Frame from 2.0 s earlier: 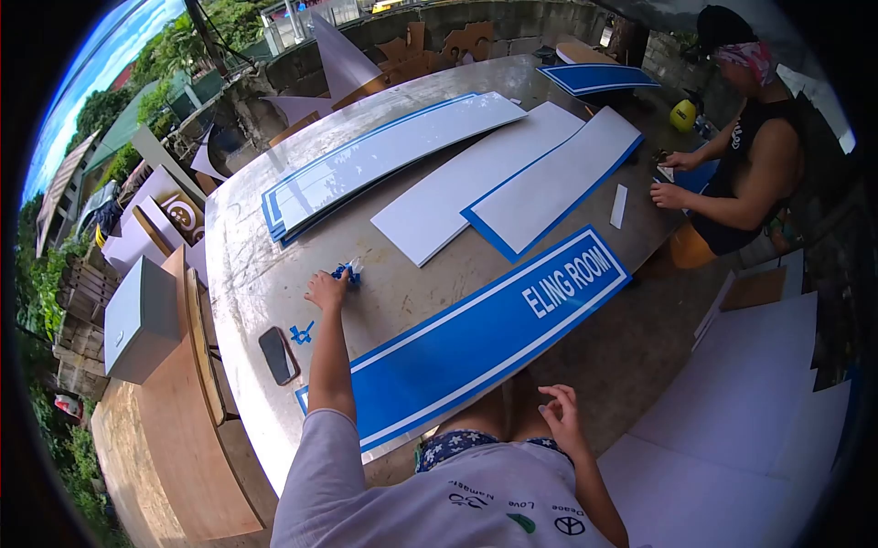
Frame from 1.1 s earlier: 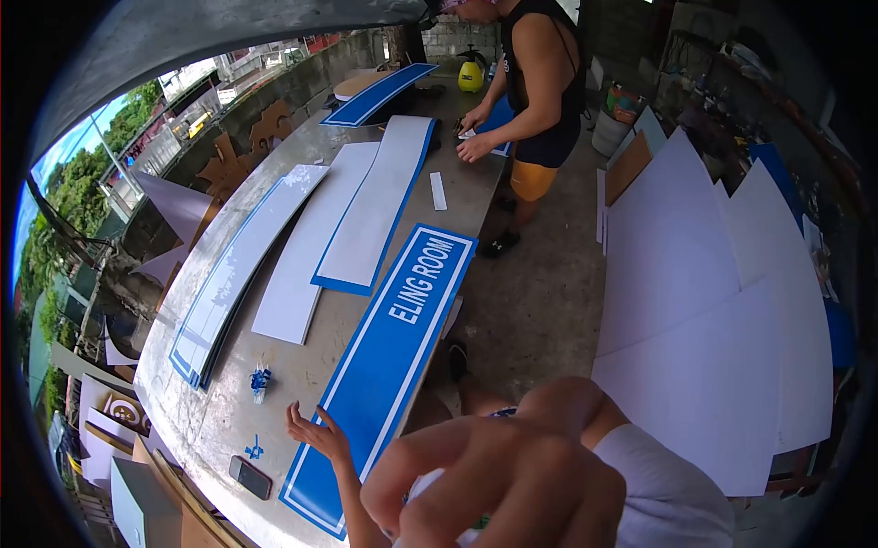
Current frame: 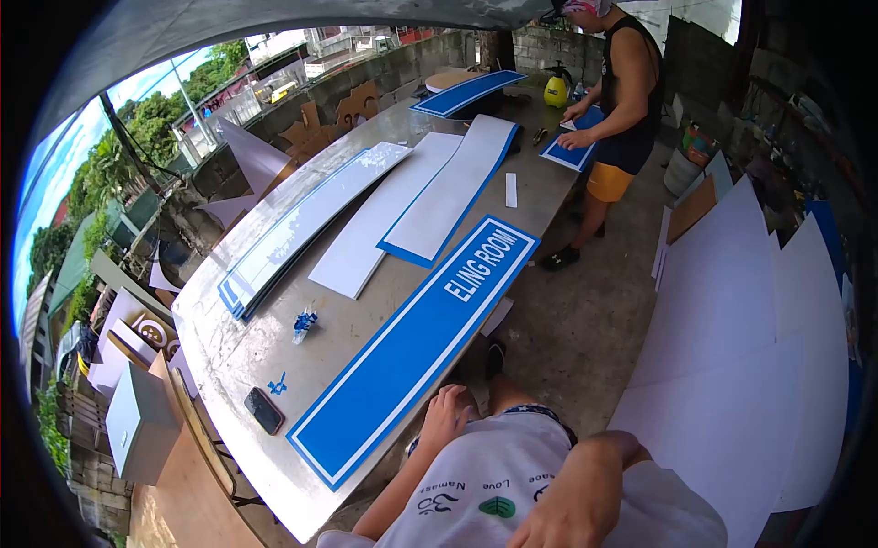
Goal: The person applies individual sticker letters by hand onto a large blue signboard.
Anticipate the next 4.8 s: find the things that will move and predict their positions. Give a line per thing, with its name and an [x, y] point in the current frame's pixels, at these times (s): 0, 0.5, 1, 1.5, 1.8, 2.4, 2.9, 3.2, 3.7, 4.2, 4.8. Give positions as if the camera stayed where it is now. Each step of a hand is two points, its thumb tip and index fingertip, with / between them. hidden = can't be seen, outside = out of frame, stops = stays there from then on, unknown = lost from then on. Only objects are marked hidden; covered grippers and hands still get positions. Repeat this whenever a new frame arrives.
left hand: [467, 410]/[459, 388] [468, 410]/[460, 388] [462, 412]/[455, 390] [460, 413]/[456, 389] [463, 412]/[456, 389] [466, 413]/[457, 391] [426, 388]/[408, 369] [419, 388]/[394, 371] [414, 390]/[396, 379] [412, 393]/[396, 382] unknown
right hand: outside [560, 527]/[573, 503] [705, 433]/[601, 527] [569, 515]/[550, 480] outside/[524, 508] outside/[496, 494] [493, 392]/[487, 385] [484, 349]/[485, 344] [450, 293]/[450, 287] [443, 295]/[442, 289] [443, 296]/[441, 289]

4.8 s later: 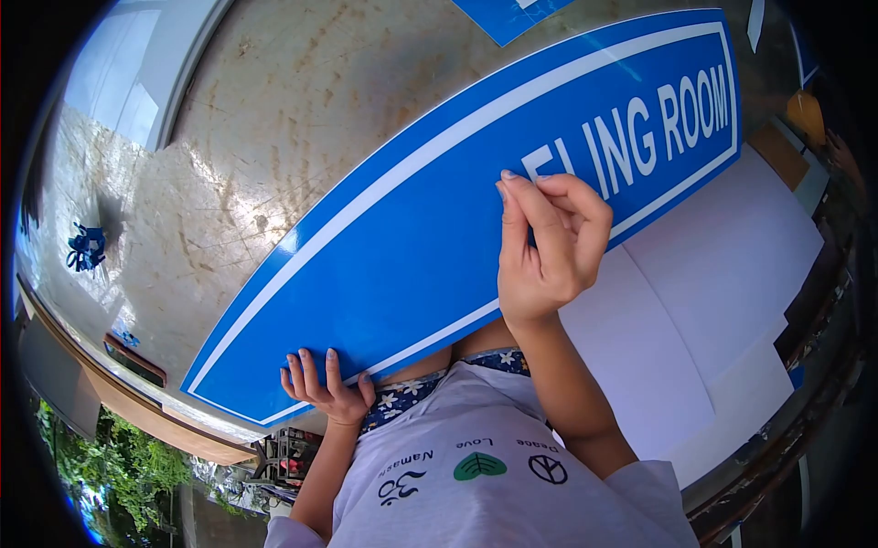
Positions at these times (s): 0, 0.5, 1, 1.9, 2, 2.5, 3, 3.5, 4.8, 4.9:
right hand: [505, 182]/[513, 171] [507, 175]/[510, 161] [507, 175]/[512, 157] [505, 185]/[513, 172] [505, 184]/[512, 170] [503, 180]/[511, 157] [506, 181]/[514, 171] [505, 175]/[510, 172] [498, 168]/[515, 166] [495, 167]/[513, 166]

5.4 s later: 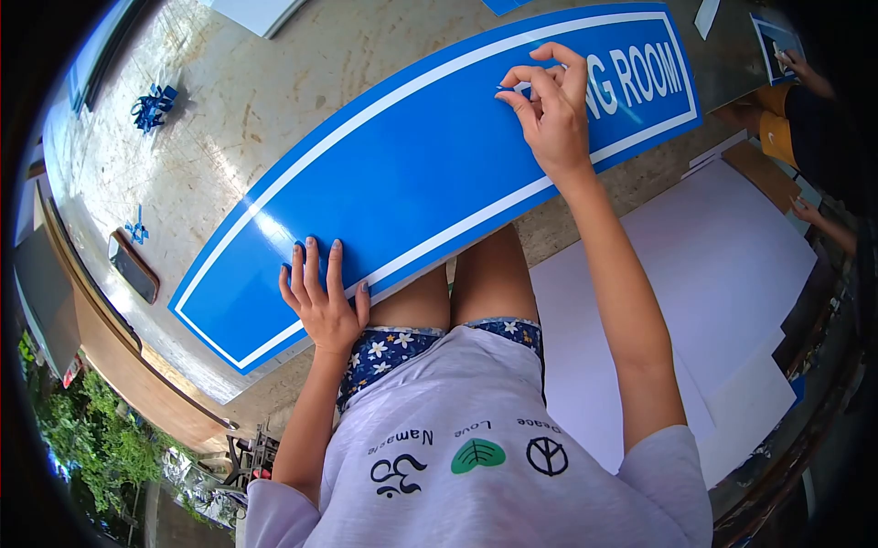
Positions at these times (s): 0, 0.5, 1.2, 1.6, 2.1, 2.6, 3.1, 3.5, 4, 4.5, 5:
blue vinyl letter cutout strip: hidden hidden hidden hidden hidden [500, 101] [514, 110] [525, 125] [537, 158] [537, 155] [533, 125]
right hand: [503, 87]/[511, 81] [495, 86]/[501, 81] [498, 87]/[503, 81] [497, 88]/[501, 86] [494, 88]/[501, 84] [505, 98]/[507, 96] [523, 105]/[522, 107] [534, 128]/[540, 127] [549, 174]/[553, 174] [544, 149]/[545, 151] [541, 108]/[533, 105]

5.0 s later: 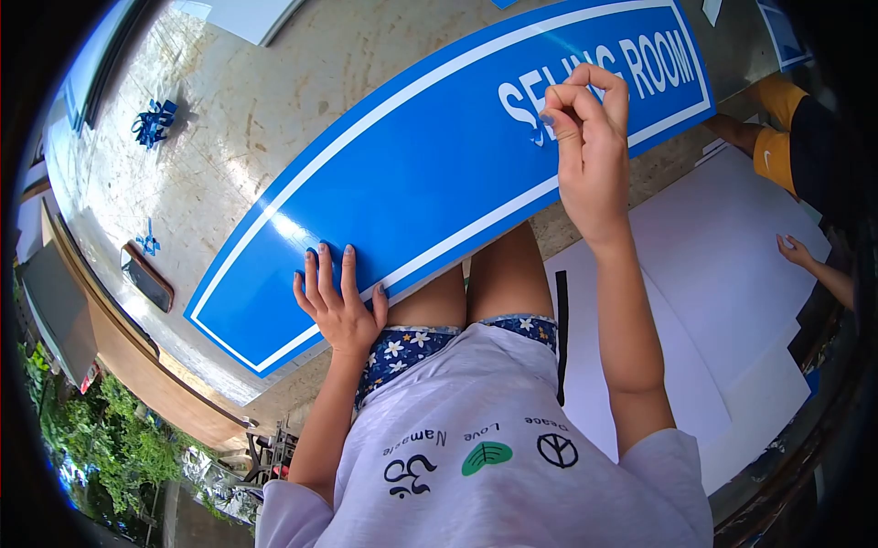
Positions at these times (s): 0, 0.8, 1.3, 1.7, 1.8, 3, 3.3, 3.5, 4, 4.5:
crumpled wad of blue vinyl scraps: [154, 123] [154, 123] [154, 123] [154, 123] [154, 123] [154, 123] [154, 123] [154, 123] [164, 108] [131, 151]
blue vinyl letter cutout strip: [545, 123] [556, 79] [554, 407] [488, 473] [478, 485] [111, 193] [116, 152] hidden hidden hidden
left hand: [373, 280]/[346, 247] [373, 282]/[347, 248] [370, 325]/[369, 307] [454, 458]/[475, 435] [452, 474]/[468, 450] [123, 199]/[108, 199] [117, 159]/[94, 150] [134, 139]/[113, 124] [167, 127]/[133, 109] [152, 165]/[102, 169]
right hand: [553, 105]/[545, 102] [638, 63]/[596, 49] [604, 416]/[590, 398] [504, 503]/[505, 491] [491, 512]/[494, 500] [460, 431]/[460, 427] [487, 412]/[488, 408] [492, 406]/[493, 402] [495, 402]/[496, 397] [494, 412]/[494, 408]

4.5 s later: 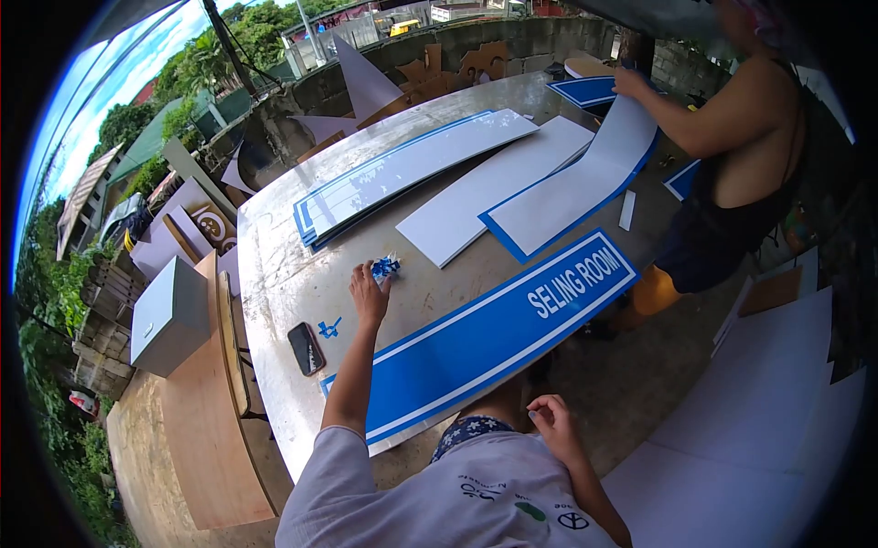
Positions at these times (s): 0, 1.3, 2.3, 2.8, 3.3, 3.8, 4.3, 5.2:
left hand: [390, 281]/[372, 262] [490, 419]/[494, 411] [520, 420]/[516, 419] [507, 414]/[513, 405] [505, 419]/[509, 411] [506, 413]/[514, 400] [462, 387]/[452, 370] [373, 392]/[350, 381]
right hand: [533, 413]/[533, 408] [527, 427]/[523, 423] [529, 429]/[526, 425] [529, 433]/[526, 429] [529, 434]/[526, 431] [525, 433]/[522, 432] [523, 433]/[520, 430] [534, 294]/[531, 287]

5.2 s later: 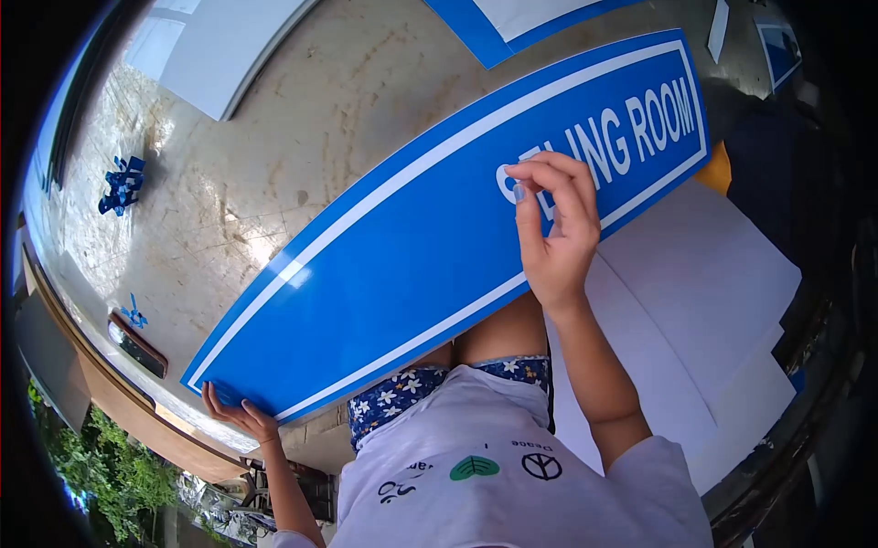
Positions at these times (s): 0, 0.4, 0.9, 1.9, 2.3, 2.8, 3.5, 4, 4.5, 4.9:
small blue vinyl letter piece: hidden hidden hidden hidden hidden hidden hidden [511, 219] [535, 240] [551, 176]
right hand: [521, 190]/[515, 170] [490, 191]/[494, 178] [484, 188]/[486, 175] [488, 186]/[492, 178] [486, 185]/[488, 176] [492, 179]/[495, 174] [487, 173]/[486, 164] [522, 208]/[518, 209] [551, 228]/[545, 234] [532, 207]/[535, 208]

